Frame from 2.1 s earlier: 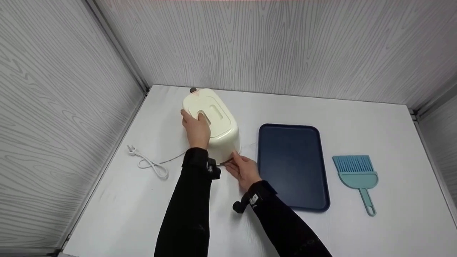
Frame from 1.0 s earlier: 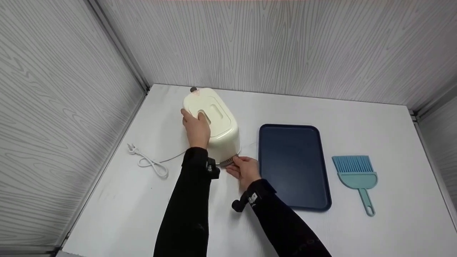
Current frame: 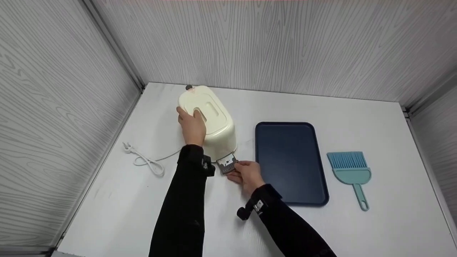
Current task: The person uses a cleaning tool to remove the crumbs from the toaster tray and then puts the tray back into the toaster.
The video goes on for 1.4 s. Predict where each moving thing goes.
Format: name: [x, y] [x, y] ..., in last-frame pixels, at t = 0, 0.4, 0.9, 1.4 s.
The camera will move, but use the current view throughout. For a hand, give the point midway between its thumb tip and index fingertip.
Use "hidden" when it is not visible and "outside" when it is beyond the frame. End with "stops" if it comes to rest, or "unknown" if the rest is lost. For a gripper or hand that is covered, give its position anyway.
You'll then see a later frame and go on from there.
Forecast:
right hand: [232, 160] [234, 163] [236, 168] [237, 171]

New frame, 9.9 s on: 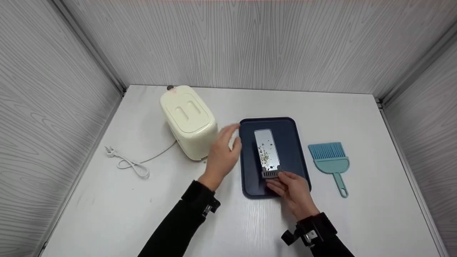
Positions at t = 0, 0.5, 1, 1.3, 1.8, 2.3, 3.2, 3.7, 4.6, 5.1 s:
metal crumb tray: [267, 153] [270, 152] [270, 153] [271, 154] [273, 154] [276, 157] [269, 157] stops
teal hand brush: [331, 163] [331, 163] [331, 163] [331, 163] [331, 163] [331, 163] [331, 163] [331, 163] [334, 164] [347, 161]
left hand: [235, 127] [261, 167] [262, 172] [262, 171] [256, 166] [255, 163] [248, 159] [246, 159] stops
right hand: [276, 169] [277, 168] [277, 170] [274, 171] [269, 174] [260, 175] [275, 176] [330, 172] [344, 181] [365, 167]

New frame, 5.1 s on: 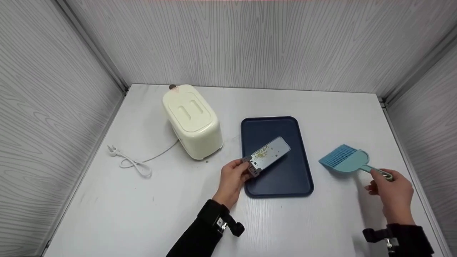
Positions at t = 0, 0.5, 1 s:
teal hand brush: [351, 161] [354, 156] [354, 151]
right hand: [368, 167] [372, 143] [365, 134]

